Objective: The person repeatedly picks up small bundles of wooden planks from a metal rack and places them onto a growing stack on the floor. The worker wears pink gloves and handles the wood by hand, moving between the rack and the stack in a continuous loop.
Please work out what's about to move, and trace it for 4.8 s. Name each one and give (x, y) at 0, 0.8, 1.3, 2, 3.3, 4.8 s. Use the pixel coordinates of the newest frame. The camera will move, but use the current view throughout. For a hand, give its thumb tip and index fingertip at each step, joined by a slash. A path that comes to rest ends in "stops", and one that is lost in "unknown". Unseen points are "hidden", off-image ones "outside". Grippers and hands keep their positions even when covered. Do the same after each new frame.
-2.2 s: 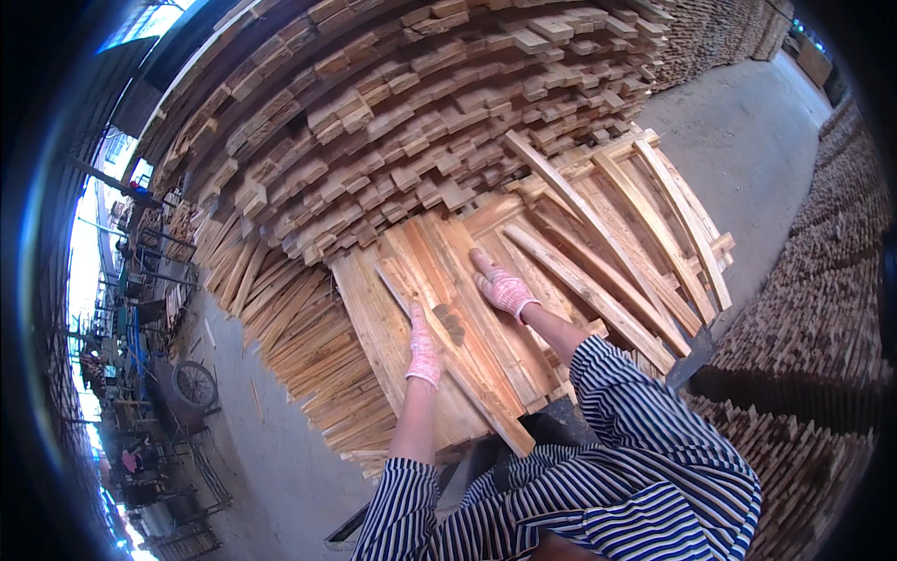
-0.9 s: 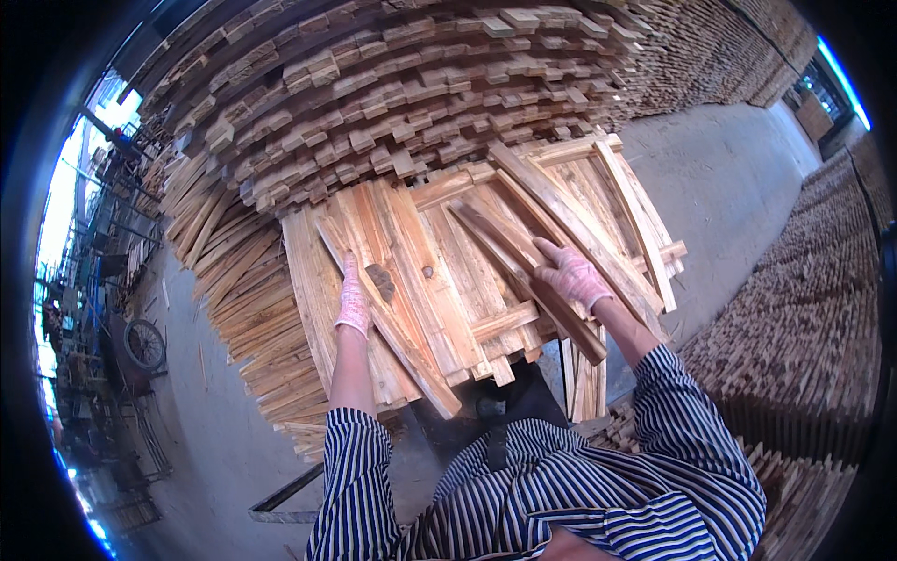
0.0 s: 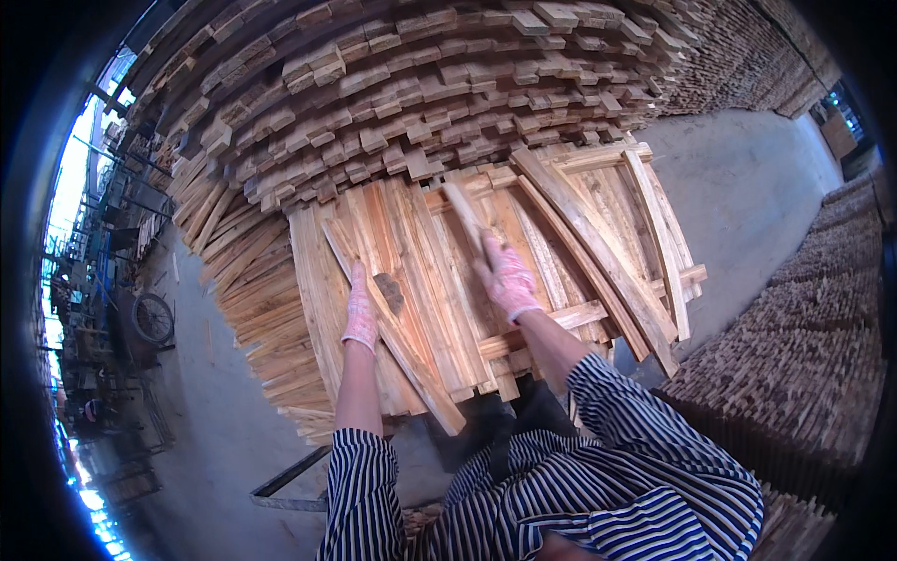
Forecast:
narrow wooden plank: (390, 328) (421, 292) hidden hidden hidden hidden
long pale wooden plank: (598, 252) (598, 252) (618, 251) (570, 324) (434, 338) (435, 331)
brown wooden plank: (583, 264) (583, 264) (583, 264) (601, 259) (470, 273) (472, 284)
yellowish wooden plank: (637, 251) (637, 251) (637, 251) (640, 252) (493, 273) (489, 280)
thin pale wooden plank: (660, 238) (660, 238) (660, 238) (660, 238) (660, 238) (507, 262)
left hand: (353, 261)/(384, 278) (448, 276)/(427, 247) (447, 274)/(428, 245) (538, 272)/(544, 271) (408, 298)/(417, 293) (408, 288)/(418, 287)
right hand: (476, 264)/(486, 234) (464, 284)/(467, 259) (601, 260)/(618, 234) (606, 259)/(613, 229) (472, 258)/(489, 228) (467, 250)/(482, 216)

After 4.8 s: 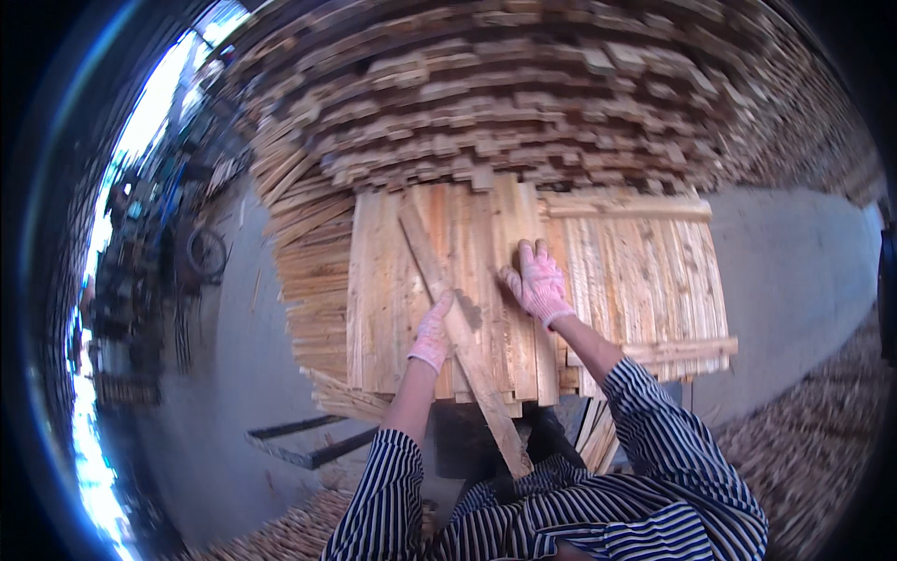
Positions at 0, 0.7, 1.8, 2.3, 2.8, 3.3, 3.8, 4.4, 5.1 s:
long pale wooden plank: (460, 337) (413, 241) (387, 254) stops
small bundle of wooden planks: hidden hidden hidden hidden hidden (287, 388) (342, 381) (330, 378) (339, 374)
left hand: (445, 290)/(455, 293) (328, 374)/(325, 368) (381, 284)/(395, 287) (383, 278)/(399, 279) (371, 385)/(385, 392) (380, 432)/(391, 445) (361, 388)/(371, 389) (357, 394)/(367, 386) (353, 385)/(366, 375)
right hand: (505, 269)/(526, 241) (443, 240)/(424, 228) (582, 252)/(583, 254) (588, 251)/(593, 254) (617, 241)/(619, 244) (311, 362)/(311, 339) (373, 358)/(395, 348) (364, 389)/(382, 380) (359, 350)/(350, 344)

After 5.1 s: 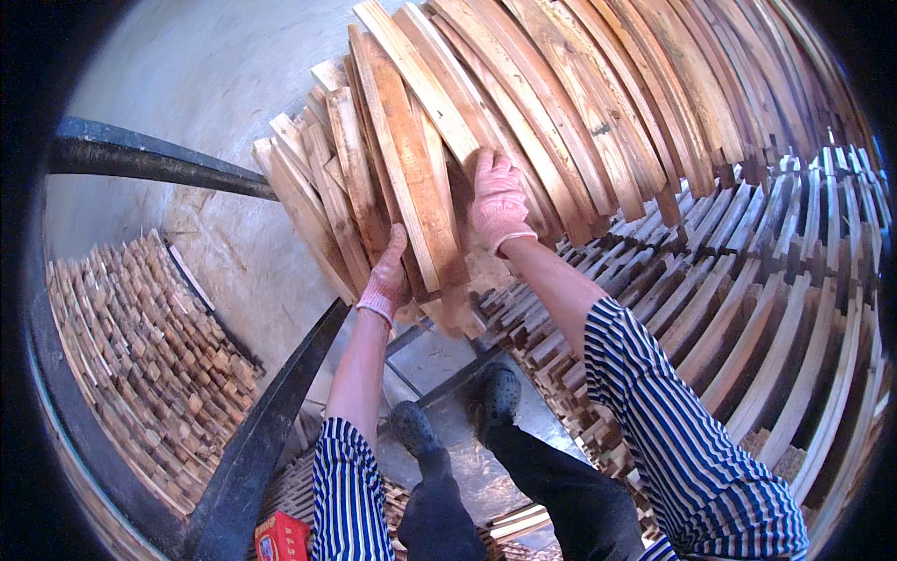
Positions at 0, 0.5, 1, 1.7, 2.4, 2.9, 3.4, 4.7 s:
small bundle of wooden planks: (413, 175) (388, 174) (486, 299) hidden hidden hidden (773, 531) (806, 532)
left hand: (396, 221)/(427, 222) (399, 230)/(415, 225) (431, 338)/(437, 334) unknown
right hand: (487, 182)/(489, 150) (408, 234)/(456, 199) (478, 291)/(430, 320) unknown

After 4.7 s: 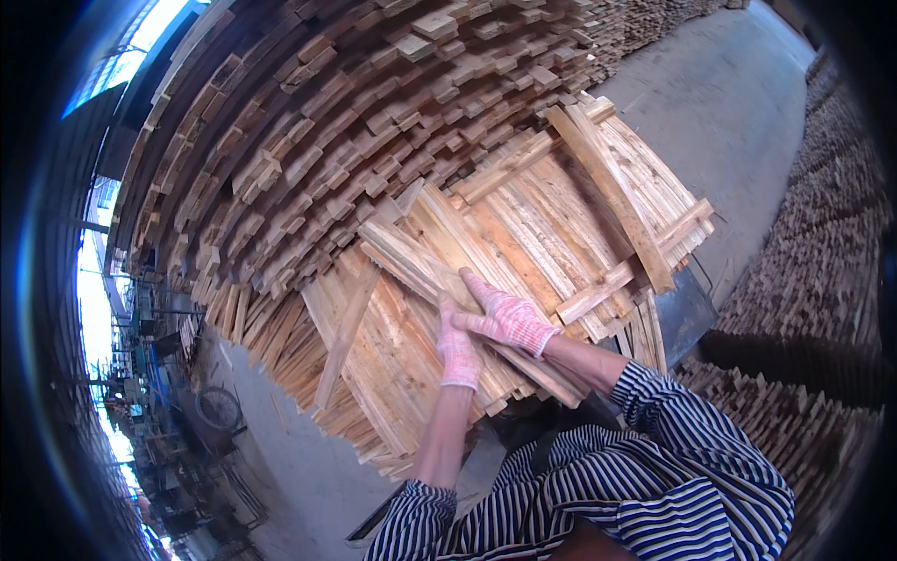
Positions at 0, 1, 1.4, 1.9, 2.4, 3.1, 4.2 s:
long pale wooden plank: (346, 337) (346, 337) (346, 337) (346, 337) (346, 337) (346, 337) (383, 274)
small bundle of wooden planks: (465, 309) (473, 309) (551, 218) (527, 259) (537, 248) (537, 248) hidden
pair of wooden planks: (614, 194) (614, 194) (614, 194) (605, 197) (623, 201) (548, 226) (490, 271)
left hand: (437, 297)/(454, 289) (444, 294)/(455, 289) (524, 225)/(536, 223) (498, 240)/(492, 234) (418, 292)/(405, 286) (466, 303)/(441, 286) (398, 276)/(388, 251)
right hand: (461, 322)/(467, 271) (490, 254)/(505, 240) (558, 248)/(553, 204) (589, 199)/(585, 171) (562, 202)/(564, 175) (538, 225)/(535, 203) (476, 253)/(454, 227)

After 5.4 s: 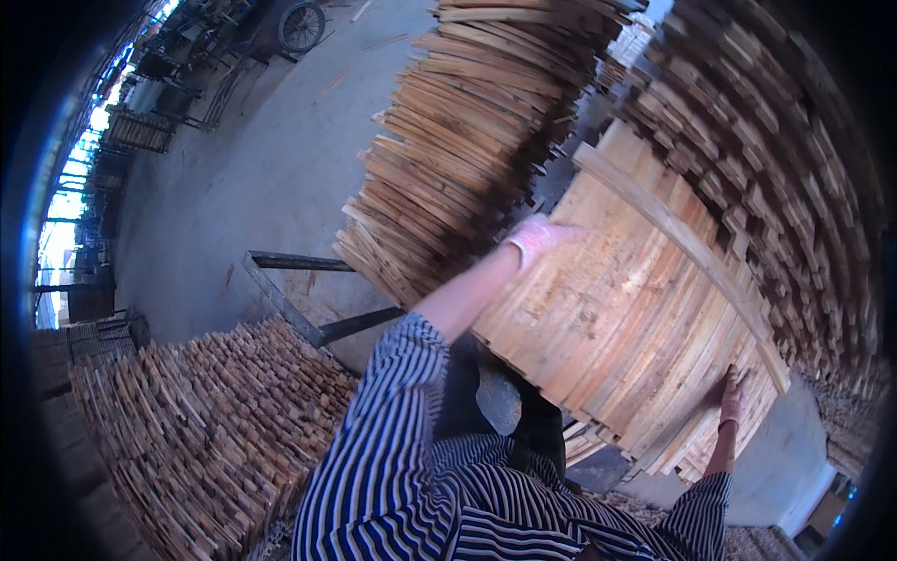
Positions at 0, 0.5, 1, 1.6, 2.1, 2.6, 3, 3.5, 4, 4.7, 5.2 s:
thick bundle of wooden planks: hidden hidden (435, 86) (443, 115) (420, 118) (414, 119) (393, 102) (435, 117) (692, 61) (800, 279) (752, 469)
left hand: (582, 222)/(570, 223) (425, 277)/(438, 287) (392, 261)/(383, 243) (442, 133)/(451, 154) (407, 162)/(421, 175) (402, 158)/(418, 173) (388, 161)/(408, 176) (387, 180)/(415, 196) (504, 208)/(489, 166) (663, 235)/(659, 203) (731, 365)/(720, 366)
right hand: (732, 369)/(746, 369) (653, 312)/(684, 299) (490, 124)/(532, 116) (509, 155)/(510, 156) (453, 203)/(488, 196) (440, 169)/(453, 182) (405, 147)/(414, 147) (426, 170)/(429, 159) (696, 269)/(695, 116) (690, 371)/(724, 291) (731, 444)/(716, 416)

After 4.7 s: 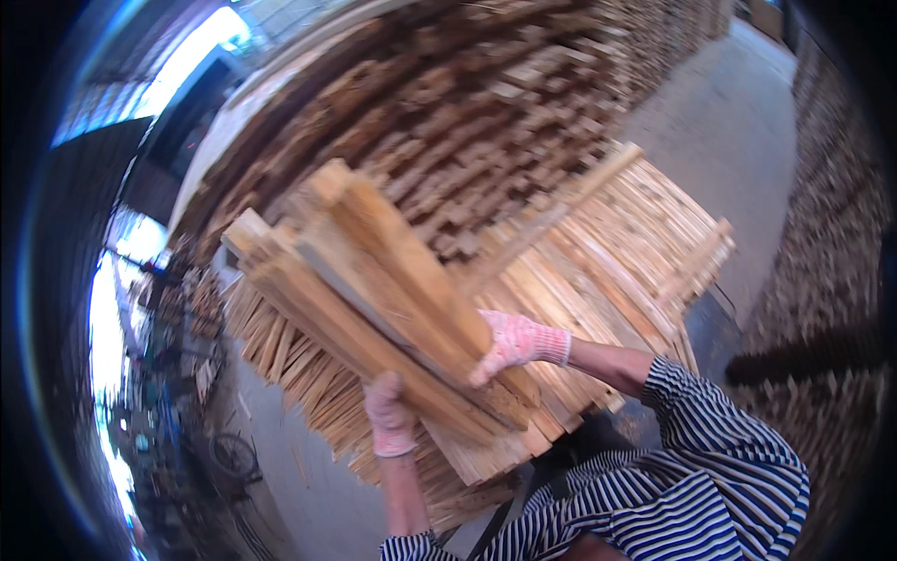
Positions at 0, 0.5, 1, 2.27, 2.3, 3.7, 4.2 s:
thick bundle of wooden planks: (392, 316) (652, 259) (668, 228) (626, 270) (627, 268) (608, 288) (619, 271)
left hand: (395, 378)/(392, 355) (561, 272)/(575, 267) (611, 235)/(616, 232) (558, 275)/(571, 270) (561, 273)/(574, 268) (541, 286)/(544, 285) (549, 281)/(568, 273)
right hand: (471, 389)/(443, 332) (643, 266)/(621, 275) (670, 204)/(673, 187) (642, 218)/(637, 197) (648, 213)/(644, 193) (650, 194)/(656, 174) (651, 227)/(644, 201)

